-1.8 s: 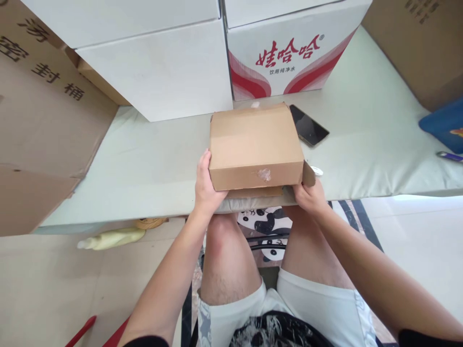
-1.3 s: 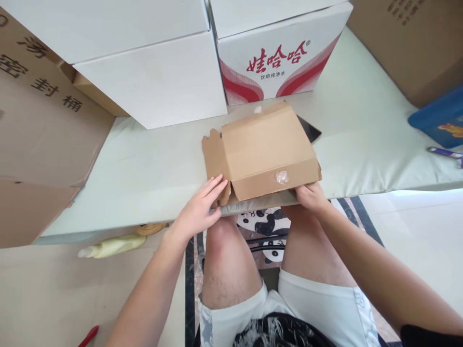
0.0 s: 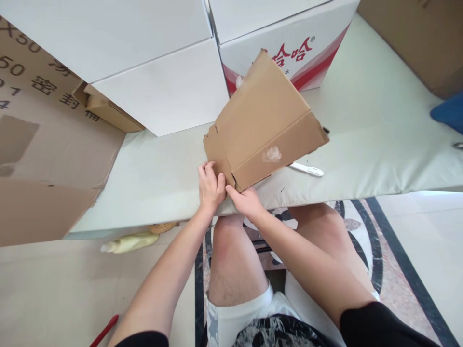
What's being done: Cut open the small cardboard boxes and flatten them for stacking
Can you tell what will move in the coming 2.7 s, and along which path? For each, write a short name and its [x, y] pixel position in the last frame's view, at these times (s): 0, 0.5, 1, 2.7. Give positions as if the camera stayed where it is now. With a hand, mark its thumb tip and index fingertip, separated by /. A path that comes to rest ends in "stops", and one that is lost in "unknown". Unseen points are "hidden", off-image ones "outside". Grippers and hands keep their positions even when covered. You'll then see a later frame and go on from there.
small brown cardboard box with tape patches: [265, 123] [431, 100] outside hidden
left hand: [221, 173]/[215, 163] [228, 174]/[226, 162] [227, 172]/[224, 163] [225, 172]/[222, 164]
right hand: [224, 183]/[223, 178] [325, 182]/[314, 170] [426, 178]/[414, 194] unknown

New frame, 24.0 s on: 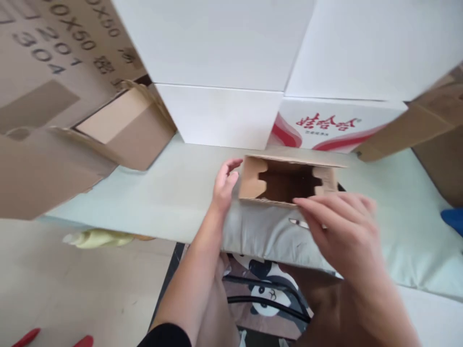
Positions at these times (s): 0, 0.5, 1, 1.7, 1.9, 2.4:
small brown cardboard box with taped bottom: [288, 181] [291, 184] [288, 183] [280, 173] [282, 173] [292, 182]
white utility knife: [300, 224] [300, 224] [300, 224] [300, 224] [311, 226] [305, 231]
left hand: [236, 171]/[238, 164] [254, 178]/[245, 155] [256, 186]/[243, 168] [242, 176]/[231, 166] [242, 176]/[233, 165] [254, 180]/[246, 168]
right hand: [306, 208]/[295, 206] [358, 210]/[321, 191] [319, 193]/[329, 182] [320, 208]/[317, 203] [313, 235]/[312, 229] [305, 234]/[303, 240]

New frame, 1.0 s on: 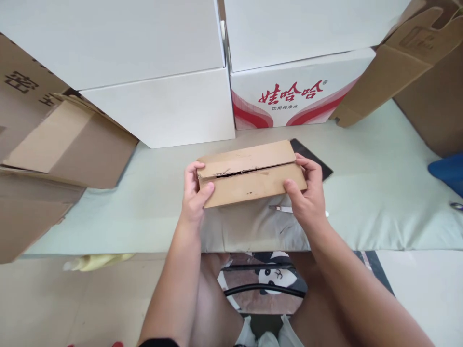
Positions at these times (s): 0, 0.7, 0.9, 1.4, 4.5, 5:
small brown cardboard box with taped bottom: [250, 174] [242, 165] [244, 164] [254, 173] [266, 181] [258, 181]
white utility knife: [288, 209] [288, 209] [291, 210] [274, 223] [325, 179] [320, 180]
left hand: [214, 186]/[202, 168] [197, 178]/[188, 168] [198, 178]/[189, 167] [211, 179]/[205, 167] unknown
right hand: [284, 179]/[296, 163] [295, 191]/[292, 186] [295, 218]/[294, 212] [273, 227]/[275, 231] [316, 182]/[303, 173] [309, 178]/[301, 167]

